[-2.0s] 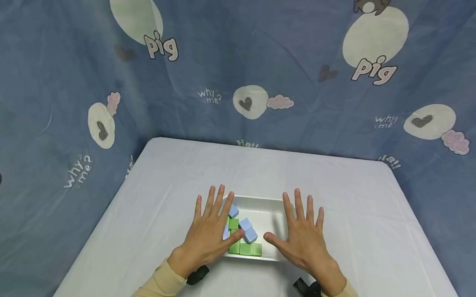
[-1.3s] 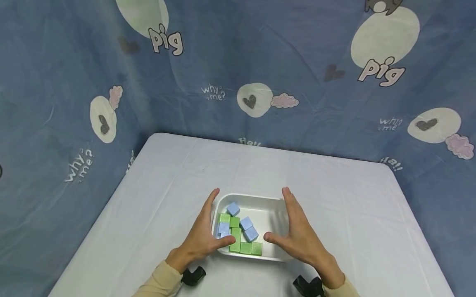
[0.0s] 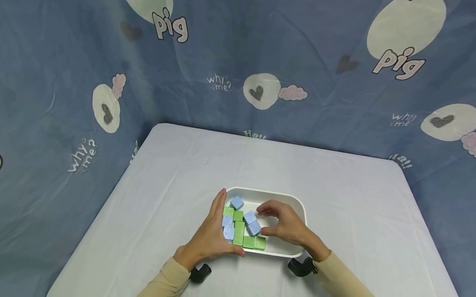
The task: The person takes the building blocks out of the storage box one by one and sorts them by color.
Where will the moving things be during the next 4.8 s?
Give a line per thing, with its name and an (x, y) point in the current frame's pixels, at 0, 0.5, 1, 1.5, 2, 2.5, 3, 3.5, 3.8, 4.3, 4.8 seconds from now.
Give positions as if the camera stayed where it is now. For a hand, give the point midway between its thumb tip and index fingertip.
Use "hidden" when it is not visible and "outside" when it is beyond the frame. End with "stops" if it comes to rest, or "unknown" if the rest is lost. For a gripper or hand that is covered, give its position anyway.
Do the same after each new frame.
light blue cube block: (254, 228) (255, 228) (256, 230) (265, 223) (285, 206) (306, 186) (305, 184) (299, 187) stops
right hand: (252, 220) (249, 225) (251, 229) (262, 223) (279, 205) (300, 187) (298, 186) (293, 187) (293, 186) (300, 180) (294, 181)

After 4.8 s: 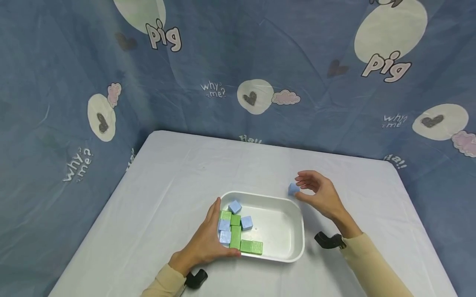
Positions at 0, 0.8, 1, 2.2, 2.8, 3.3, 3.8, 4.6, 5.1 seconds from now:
light blue cube block: (246, 223) (246, 223) (246, 223) (246, 223) (247, 222) (250, 214) (268, 199) (305, 180) (311, 187)
right hand: (288, 184) (265, 193) (259, 194) (238, 219) (239, 224) (243, 215) (260, 201) (296, 181) (302, 186)

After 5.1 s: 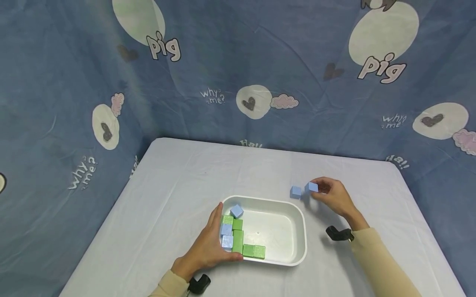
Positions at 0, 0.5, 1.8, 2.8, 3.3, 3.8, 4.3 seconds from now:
right hand: (303, 188) (300, 193) (290, 183) (252, 194) (237, 201) (228, 208) (229, 211)

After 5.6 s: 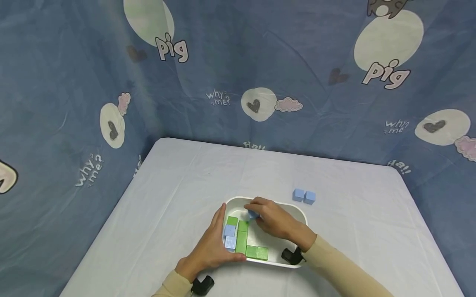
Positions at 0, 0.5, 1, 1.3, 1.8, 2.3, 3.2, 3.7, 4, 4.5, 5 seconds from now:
light blue cube block: (252, 214) (276, 192) (306, 182) (318, 183) (327, 192) (324, 198) stops
right hand: (243, 211) (267, 193) (296, 181) (308, 183) (318, 192) (315, 198) (315, 193) (305, 184) (296, 182) (271, 192) (244, 207)

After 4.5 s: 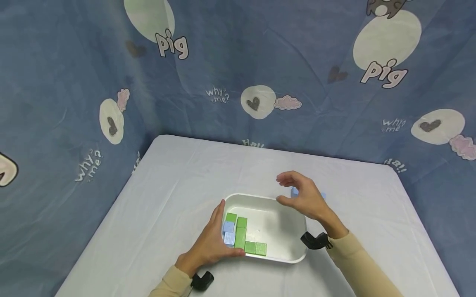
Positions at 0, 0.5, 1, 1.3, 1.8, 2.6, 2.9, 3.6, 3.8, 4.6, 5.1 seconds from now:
light blue cube block: (229, 227) (229, 227) (229, 227) (229, 227) (229, 228) (230, 225) (240, 214) (284, 192) (298, 190) (331, 188) (335, 193)
right hand: (270, 189) (243, 203) (225, 217) (221, 222) (222, 227) (223, 225) (232, 215) (276, 194) (289, 191) (321, 188) (327, 193)

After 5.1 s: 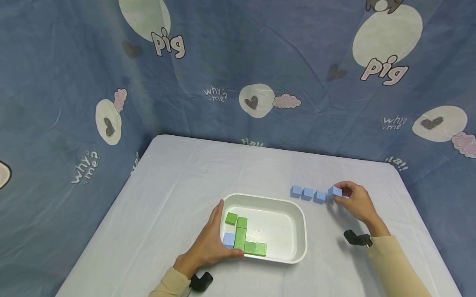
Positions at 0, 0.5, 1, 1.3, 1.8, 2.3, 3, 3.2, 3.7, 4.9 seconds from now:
light blue cube block: (229, 239) (229, 239) (229, 239) (229, 239) (229, 239) (229, 239) (229, 239) (229, 239) (229, 239) (234, 229)
right hand: (326, 192) (324, 198) (326, 193) (325, 186) (307, 183) (281, 189) (238, 209) (230, 218) (221, 232) (225, 231)

